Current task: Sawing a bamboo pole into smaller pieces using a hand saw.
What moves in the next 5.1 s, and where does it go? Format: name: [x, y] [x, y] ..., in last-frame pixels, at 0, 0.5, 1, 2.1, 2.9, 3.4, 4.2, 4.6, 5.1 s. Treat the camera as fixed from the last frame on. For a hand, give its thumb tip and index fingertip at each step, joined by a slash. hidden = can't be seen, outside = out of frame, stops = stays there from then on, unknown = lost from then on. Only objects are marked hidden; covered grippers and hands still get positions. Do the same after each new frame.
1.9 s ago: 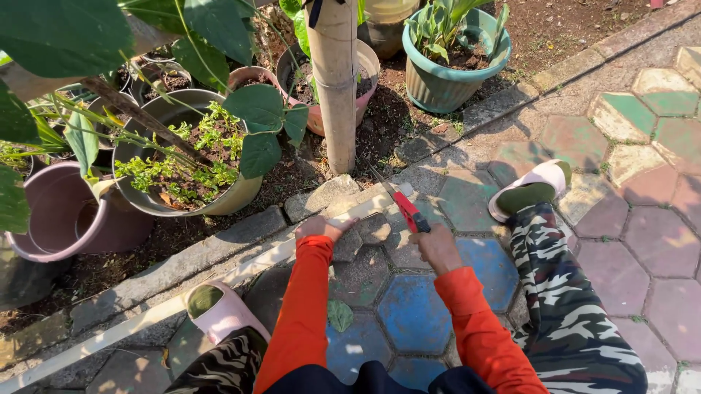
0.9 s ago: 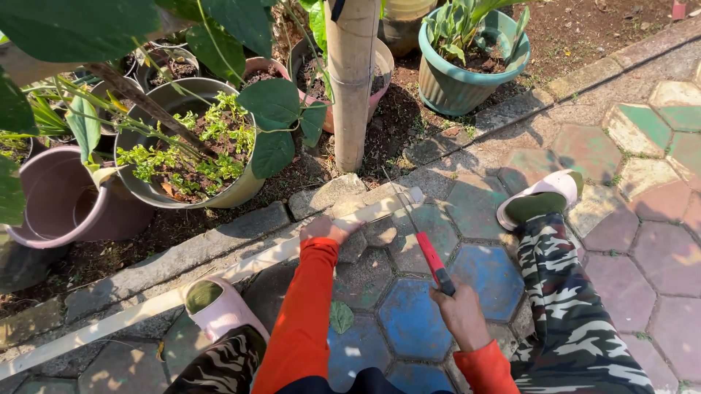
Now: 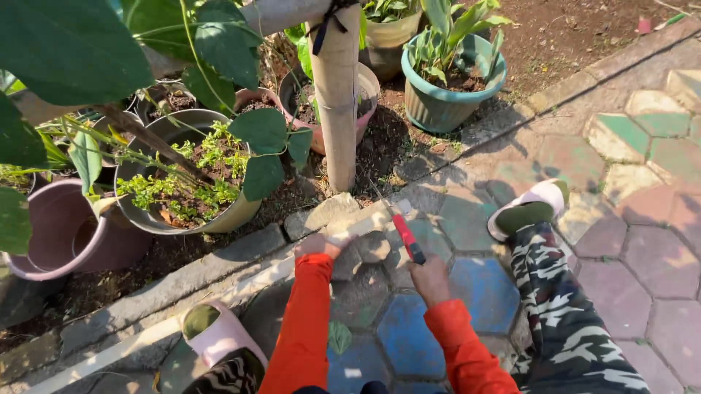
hand saw with red handle: [398, 221] [422, 262] [409, 242] [396, 218] [396, 225] [400, 225] [421, 249] [429, 257] [416, 253]
left hand: [339, 220]/[335, 222] [356, 242]/[323, 249] [358, 241]/[324, 248] [358, 241]/[326, 242] [354, 238]/[321, 242] [354, 239]/[323, 250] [355, 234]/[324, 254] [356, 239]/[324, 246] [356, 240]/[318, 241]
right hand: [410, 258]/[418, 261] [435, 315]/[440, 312] [426, 291]/[437, 299] [408, 265]/[412, 267] [411, 268]/[421, 277] [413, 281]/[418, 283] [442, 301]/[447, 306] [443, 315]/[448, 321] [438, 307]/[447, 311]

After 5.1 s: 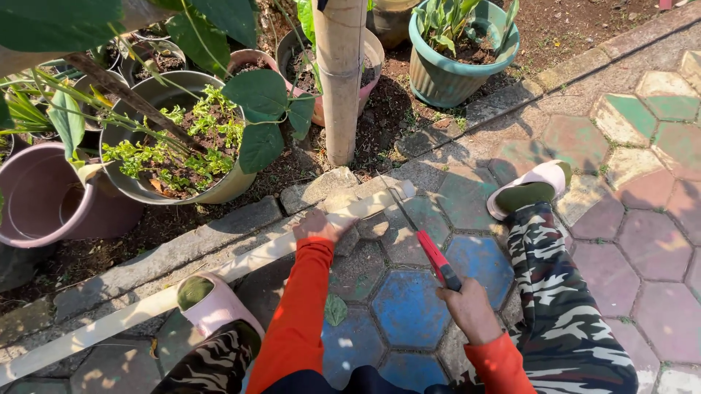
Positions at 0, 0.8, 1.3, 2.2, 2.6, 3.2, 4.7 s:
hand saw with red handle: [422, 235] [404, 200] [404, 204] [456, 216] stops
long split bamboo pole: [225, 273] [222, 273] [229, 272] [249, 280] [247, 271] [251, 272] [251, 304]
left hand: [359, 218]/[320, 218] [356, 218]/[323, 228] [357, 224]/[320, 223] [337, 232]/[313, 235] [334, 228]/[310, 235] [330, 234]/[306, 238] [293, 268]/[271, 288]
right hand: [439, 288]/[448, 292] [413, 244]/[423, 247] [413, 249]/[422, 258] [454, 148]/[449, 137] [414, 158]/[425, 137] [408, 173]/[411, 162] [396, 182]/[394, 195]

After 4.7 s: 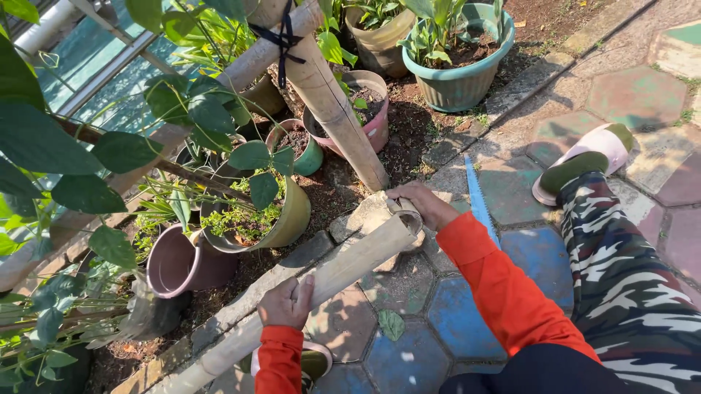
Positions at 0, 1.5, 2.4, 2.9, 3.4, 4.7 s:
long split bamboo pole: [280, 311] [275, 341] [274, 350] [283, 346] [277, 348] [277, 356]
left hand: [310, 278]/[298, 298] [338, 309]/[306, 320] [366, 301]/[350, 295] [366, 300]/[346, 296] [369, 304]/[345, 307] [363, 327]/[340, 291]
right hand: [390, 190]/[392, 202] [418, 218]/[422, 223] [454, 230]/[453, 233] [461, 234]/[458, 240] [472, 241]/[466, 242] [464, 259]/[450, 246]

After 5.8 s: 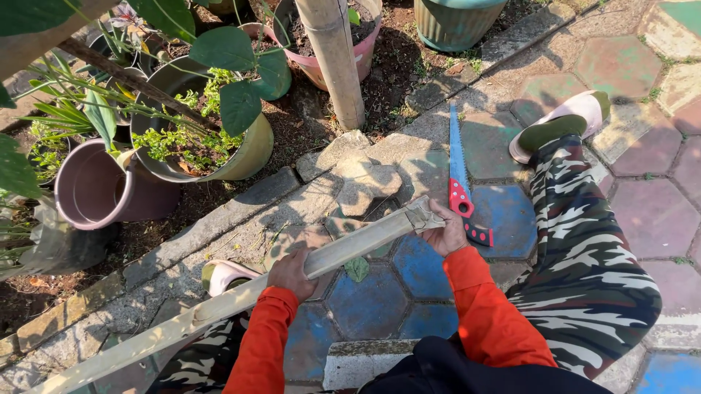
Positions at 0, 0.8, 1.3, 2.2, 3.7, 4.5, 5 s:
long split bamboo pole: [241, 295] [247, 297] [260, 292] [256, 292] [235, 298] [217, 309] [215, 313]
small bamboo end piece: [424, 214] [421, 220] [421, 225] [419, 221] [416, 215] [408, 206] hidden
left hand: [317, 281]/[310, 253] [314, 287]/[306, 258] [312, 289]/[306, 261] [309, 287]/[303, 263] [306, 278]/[292, 254] [316, 282]/[302, 255] [316, 290]/[308, 265]
right hand: [435, 199]/[419, 200] [427, 215]/[405, 214] [426, 222]/[405, 231] [425, 217]/[410, 231] [425, 204]/[402, 202] [431, 203]/[424, 185] [414, 227]/[401, 214]

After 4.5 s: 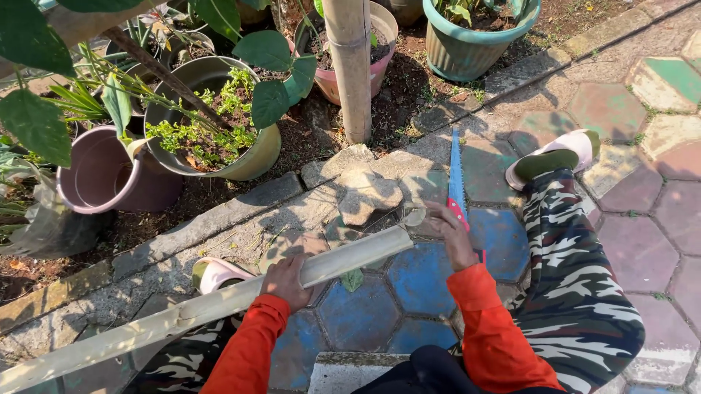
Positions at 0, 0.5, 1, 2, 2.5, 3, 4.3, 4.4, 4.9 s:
hand saw with red handle: [456, 197] [456, 197] [456, 197] [456, 197] [456, 197] [456, 197] [470, 185] [468, 182] [435, 204]
long split bamboo pole: [219, 303] [221, 305] [226, 302] [268, 264] [277, 269] [265, 276] [264, 248] [274, 245] [282, 235]
left hand: [319, 285]/[307, 258] [319, 292]/[312, 267] [314, 293]/[314, 267] [310, 270]/[306, 251] [324, 270]/[315, 251] [334, 261]/[333, 248] [348, 228]/[334, 203] [359, 226]/[342, 200] [367, 222]/[339, 197]
right hand: [438, 216]/[432, 200] [423, 236]/[410, 223] [422, 258]/[410, 220] [415, 245]/[419, 217] [411, 250]/[413, 231] [410, 240]/[414, 228] [461, 234]/[476, 216] [458, 239]/[474, 221] [434, 252]/[439, 241]

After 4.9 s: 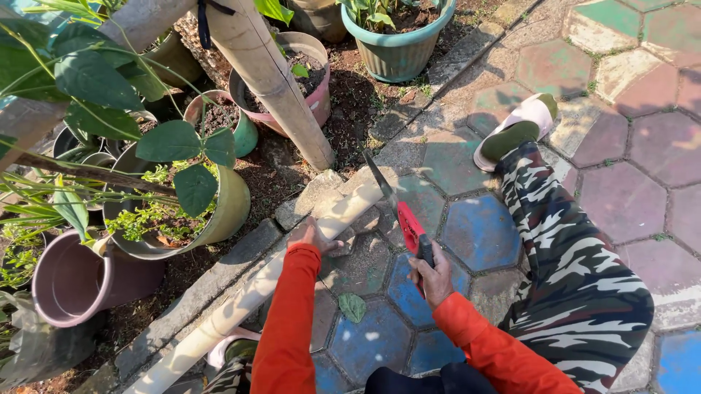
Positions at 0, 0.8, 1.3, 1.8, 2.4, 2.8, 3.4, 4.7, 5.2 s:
hand saw with red handle: [402, 210] [405, 231] [391, 218] [396, 219] [397, 223] [388, 222] [409, 231] [444, 278] [453, 276]
long split bamboo pole: [261, 285] [260, 277] [256, 278] [253, 280] [250, 285] [258, 278] [248, 301] stops
left hand: [343, 245]/[310, 227] [336, 247]/[304, 232] [324, 238]/[292, 226] [327, 237]/[300, 222] [327, 237]/[301, 223] [320, 236]/[294, 226] [319, 248]/[296, 233] stops
right hand: [414, 259]/[418, 245] [417, 284]/[418, 264] [400, 269]/[403, 247] [408, 264]/[409, 247] [411, 262]/[415, 256] [399, 264]/[400, 249] [419, 291]/[422, 270] [517, 320]/[483, 289] [527, 318]/[495, 286]

